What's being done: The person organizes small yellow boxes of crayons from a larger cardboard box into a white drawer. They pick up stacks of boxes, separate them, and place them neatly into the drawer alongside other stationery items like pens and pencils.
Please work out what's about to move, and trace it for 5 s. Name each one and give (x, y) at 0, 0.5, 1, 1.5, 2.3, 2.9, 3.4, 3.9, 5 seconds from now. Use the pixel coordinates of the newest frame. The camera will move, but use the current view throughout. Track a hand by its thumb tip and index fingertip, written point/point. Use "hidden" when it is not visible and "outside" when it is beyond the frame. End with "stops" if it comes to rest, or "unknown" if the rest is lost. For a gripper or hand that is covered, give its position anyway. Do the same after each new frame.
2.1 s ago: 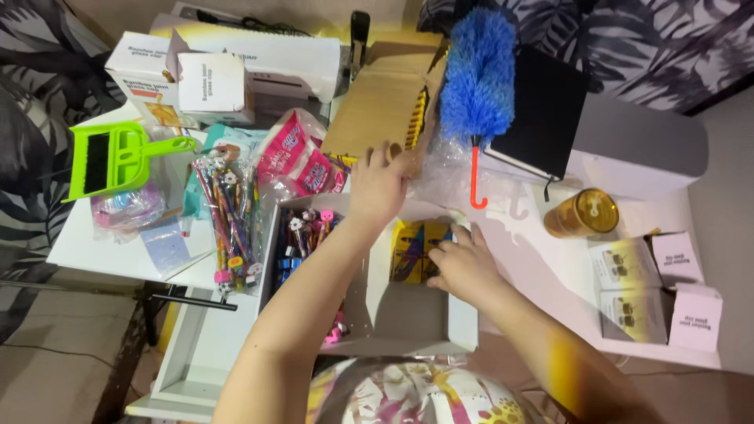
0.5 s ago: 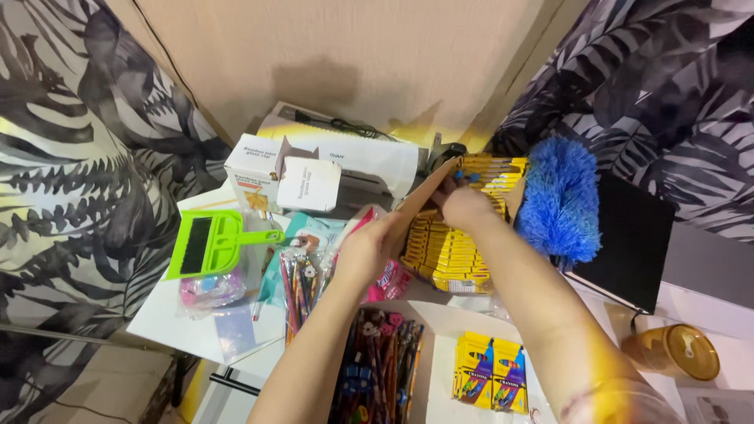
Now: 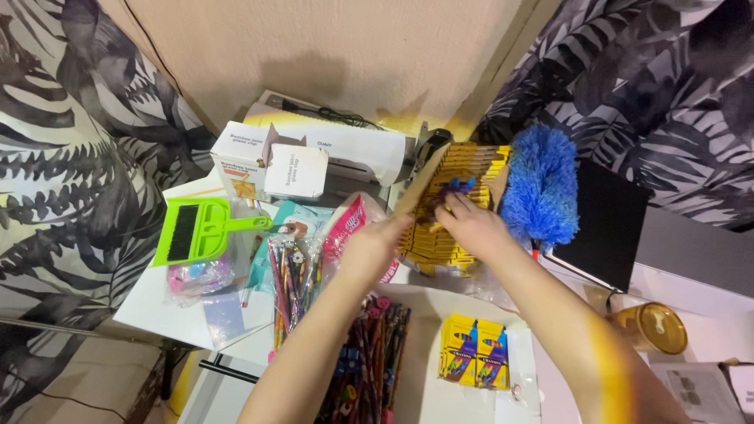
brown cardboard box with flap: (454, 210) (456, 210) (416, 214) stops
small stack of yellow crayon boxes: (455, 196) (488, 231) (465, 245) (455, 347) (489, 396) (483, 362) (482, 346) (473, 355) (485, 363)
left hand: (398, 241)/(411, 226) (459, 297)/(465, 290) (331, 285)/(331, 276) (434, 334)/(455, 335) (432, 348)/(476, 371) (476, 369)/(441, 342) (472, 358)/(452, 328) (465, 381)/(462, 376) (411, 421)/(425, 399)
right hand: (447, 229)/(440, 213) (460, 282)/(457, 261) (469, 284)/(461, 265) (475, 385)/(460, 374) (505, 401)/(512, 389) (509, 371)/(511, 351) (474, 384)/(468, 360) (469, 287)/(453, 247) (480, 294)/(463, 248)

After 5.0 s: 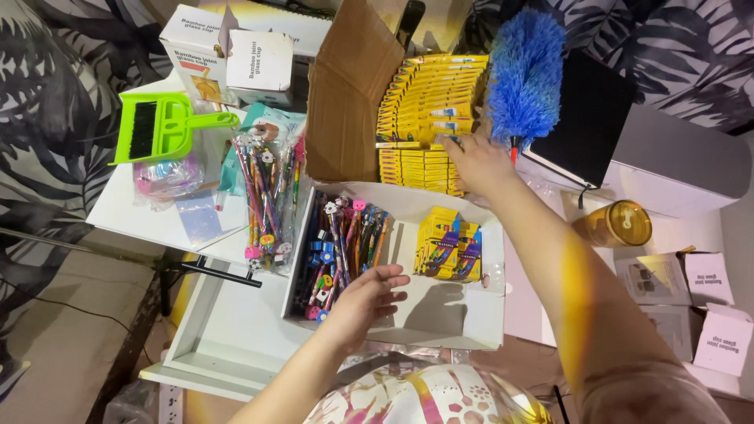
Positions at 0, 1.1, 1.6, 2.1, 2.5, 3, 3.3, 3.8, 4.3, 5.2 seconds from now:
handful of yellow crayon boxes: (438, 153) (440, 196) (425, 207) (400, 224) (443, 255) (457, 284) (454, 290) (446, 309) (432, 313) (430, 322)
left hand: (387, 294)/(402, 277) (426, 174)/(458, 186) (422, 202)/(418, 198) (369, 212)/(405, 209) (453, 244)/(460, 246) (450, 254)/(416, 220) (455, 279)/(405, 223) (409, 319)/(391, 283) (403, 314)/(403, 299) (468, 253)/(432, 249)
right hand: (461, 192)/(445, 145) (459, 236)/(437, 218) (521, 227)/(527, 210) (431, 287)/(437, 256) (442, 313)/(474, 242) (481, 330)/(465, 259) (471, 323)/(455, 264) (459, 324)/(423, 284) (457, 328)/(442, 303) (476, 260)/(468, 242)

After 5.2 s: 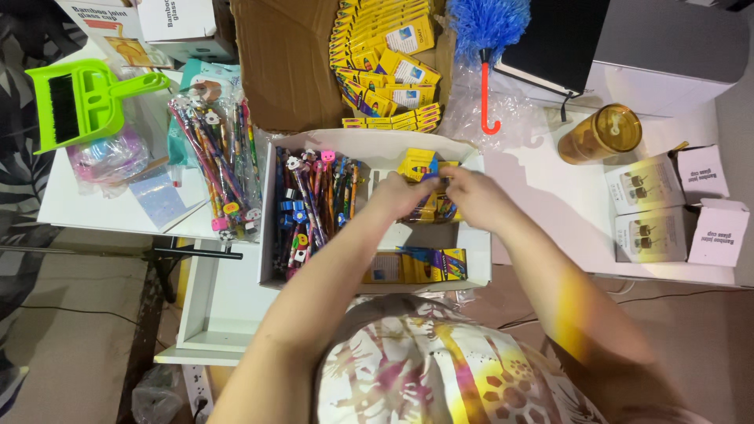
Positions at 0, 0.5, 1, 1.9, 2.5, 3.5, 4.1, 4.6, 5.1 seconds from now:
large stack of yellow crayon boxes: (429, 183) (424, 181) (425, 182) (416, 193) (369, 162) (258, 237) (155, 330) (165, 323) (176, 324)
small stack of yellow crayon boxes: hidden hidden hidden hidden (409, 213) (423, 196) (413, 195) (416, 194) (411, 202)
left hand: (440, 188)/(406, 192) (435, 211)/(393, 193) (440, 202)/(394, 189) (421, 210)/(407, 207) (389, 179)/(368, 165) (259, 232)/(264, 225) (136, 344)/(150, 307) (149, 334)/(158, 305) (160, 335)/(172, 304)
right hand: (451, 195)/(442, 178) (440, 207)/(461, 173) (436, 222)/(457, 183) (423, 211)/(446, 185) (379, 169)/(391, 131) (414, 194)/(444, 175) (392, 231)/(429, 199) (417, 209)/(450, 177) (428, 227)/(422, 171)

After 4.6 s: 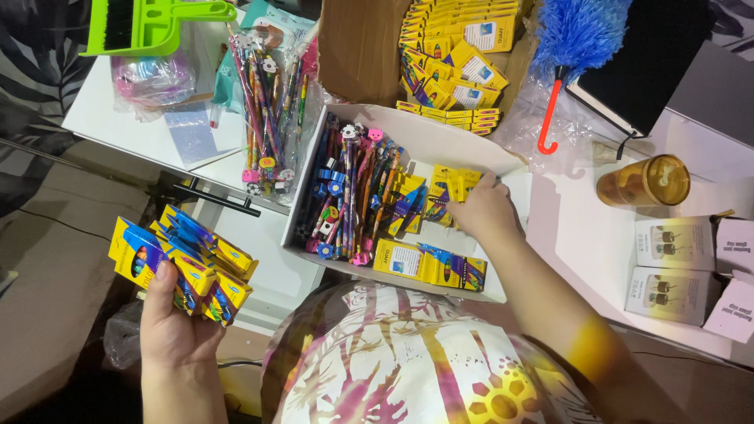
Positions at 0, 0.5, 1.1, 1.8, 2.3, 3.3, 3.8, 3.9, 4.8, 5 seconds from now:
large stack of yellow crayon boxes: (183, 264) (192, 267) (190, 273) (200, 274) (195, 282) (385, 247) (245, 263) (196, 273) (150, 288) (149, 285)
small stack of yellow crayon boxes: (452, 196) (446, 203) (437, 204) (435, 208) (440, 210) (382, 201) hidden hidden hidden hidden
yellow crayon box: hidden hidden hidden hidden hidden hidden (418, 203) (418, 201) (432, 209) (440, 229)
left hand: (167, 272)/(177, 243) (177, 275)/(190, 246) (175, 284)/(187, 250) (187, 286)/(200, 249) (182, 295)/(192, 260) (362, 218)/(392, 212) (207, 278)/(252, 223) (142, 298)/(191, 231) (83, 311)/(129, 240) (81, 313)/(132, 246)
right hand: (449, 211)/(489, 187) (457, 231)/(463, 175) (442, 225)/(463, 171) (437, 215)/(460, 177) (433, 218)/(463, 176) (376, 188)/(390, 158) (411, 235)/(437, 210) (412, 236)/(426, 208) (429, 239)/(435, 187) (457, 252)/(424, 220)

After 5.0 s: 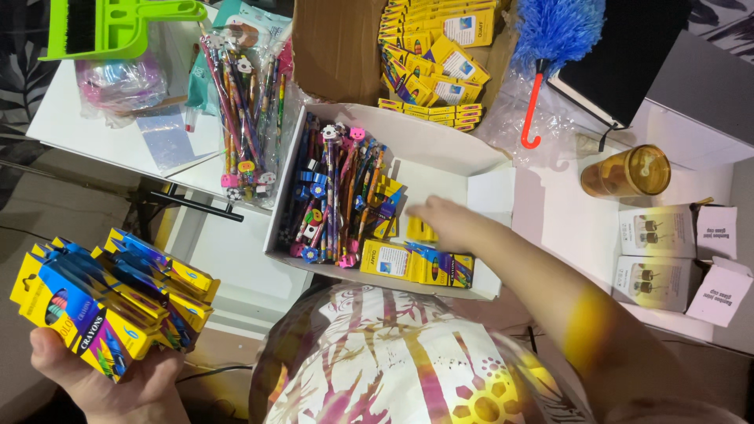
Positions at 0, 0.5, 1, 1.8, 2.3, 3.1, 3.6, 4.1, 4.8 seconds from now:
large stack of yellow crayon boxes: (114, 300) (112, 304) (93, 321) (112, 311) (100, 327) (124, 308) (124, 316) (125, 315) (126, 307)
yellow crayon box: hidden hidden (433, 222) hidden hidden (436, 185) stops
yellow crayon box: (388, 206) (388, 206) (388, 206) (384, 211) (387, 215) (399, 206) (397, 182) (391, 222) (386, 227)
left hand: (35, 335)/(96, 260) (38, 341)/(99, 256) (15, 363)/(74, 272) (34, 349)/(95, 263) (18, 369)/(83, 278) (49, 343)/(107, 257) (46, 355)/(100, 270) (47, 354)/(99, 269) (50, 346)/(107, 258)
right hand: (441, 249)/(408, 218) (429, 243)/(408, 208) (446, 234)/(436, 221) (400, 216)/(378, 190) (410, 229)/(381, 200) (406, 228)/(420, 201) (405, 220)/(416, 182) (405, 252)/(409, 228) (443, 247)/(437, 234)

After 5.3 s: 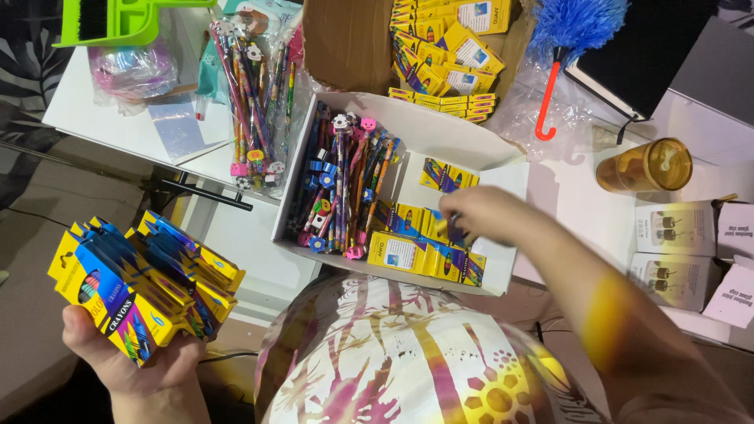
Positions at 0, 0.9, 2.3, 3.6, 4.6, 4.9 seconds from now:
large stack of yellow crayon boxes: (144, 286) (145, 292) (180, 288) (371, 199) (357, 203) (339, 208)
yellow crayon box: (449, 178) (435, 186) hidden hidden hidden hidden
few yellow crayon boxes: hidden hidden hidden (446, 188) (449, 243) (449, 243)
left hand: (69, 317)/(124, 237) (69, 325)/(125, 247) (115, 317)/(169, 247) (372, 195)/(374, 188) (364, 202)/(352, 187) (344, 206)/(343, 198)
right hand: (462, 232)/(451, 227) (451, 200)/(423, 193) (396, 243)/(393, 207) (455, 185)/(449, 167) (383, 216)/(390, 161) (410, 197)/(397, 171)

